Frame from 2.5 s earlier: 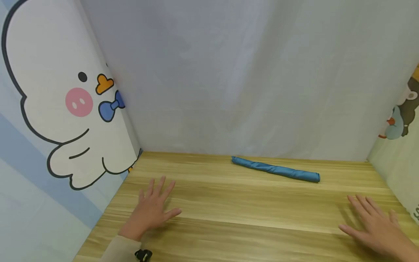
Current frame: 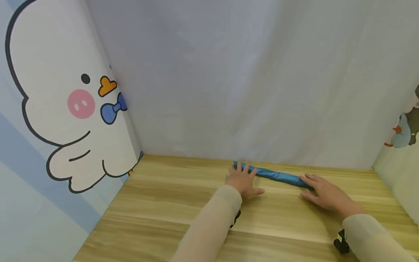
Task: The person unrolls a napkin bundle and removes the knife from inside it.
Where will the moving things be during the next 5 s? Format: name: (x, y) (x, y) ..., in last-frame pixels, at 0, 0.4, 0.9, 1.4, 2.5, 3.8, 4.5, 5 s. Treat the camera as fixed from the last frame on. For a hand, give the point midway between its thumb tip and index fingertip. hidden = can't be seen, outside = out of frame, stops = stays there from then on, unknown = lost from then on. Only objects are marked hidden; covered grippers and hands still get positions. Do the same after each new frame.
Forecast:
rolled blue satin napkin bundle: (275, 175) (275, 175) (275, 175) (274, 178) (261, 190) (250, 199) stops
left hand: (255, 176) (256, 173) (256, 174) (254, 175) (240, 185) (230, 194) (228, 195) (232, 192)
right hand: (292, 182) (292, 181) (294, 182) (293, 184) (277, 198) (267, 212) (265, 214) (270, 209)

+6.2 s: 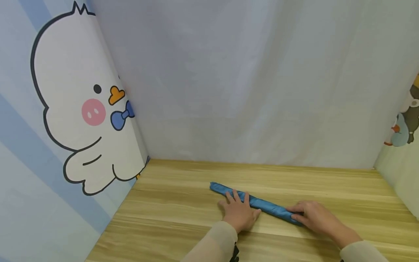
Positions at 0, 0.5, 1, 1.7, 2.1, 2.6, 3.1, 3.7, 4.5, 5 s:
rolled blue satin napkin bundle: (255, 202) (256, 204) (254, 205) (251, 208) (248, 208) (248, 209) (248, 208) (248, 210) stops
right hand: (281, 209) (280, 212) (276, 218) (268, 228) (263, 234) (258, 223) (256, 223) (253, 225) (251, 232) (249, 233)

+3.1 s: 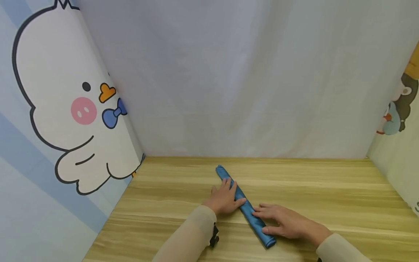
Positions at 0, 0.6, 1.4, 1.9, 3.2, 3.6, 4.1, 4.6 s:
right hand: (251, 215) (249, 217) (247, 224) (245, 226) (246, 215) (245, 215) unknown

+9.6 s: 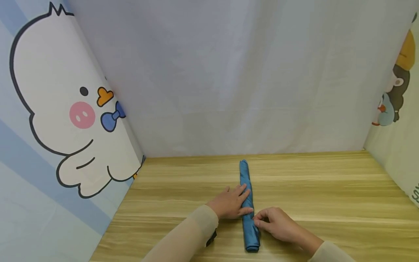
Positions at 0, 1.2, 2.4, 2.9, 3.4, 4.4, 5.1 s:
right hand: (248, 217) (251, 222) (255, 224) (246, 223) (239, 222) (242, 213) (239, 207)

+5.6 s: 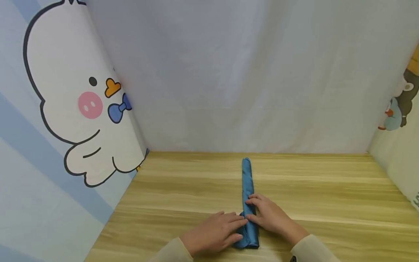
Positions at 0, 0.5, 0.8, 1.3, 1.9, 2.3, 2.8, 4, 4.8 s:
rolled blue satin napkin bundle: (249, 202) (248, 201) (248, 202) (248, 202) (236, 202) (230, 203) (226, 204) (227, 202) (230, 203)
left hand: (240, 223) (236, 230) (232, 230) (228, 235) (218, 234) (211, 235) (207, 236) (207, 233) unknown
right hand: (241, 204) (240, 204) (240, 205) (240, 204) (229, 205) (223, 206) (220, 207) (215, 213) (218, 212)

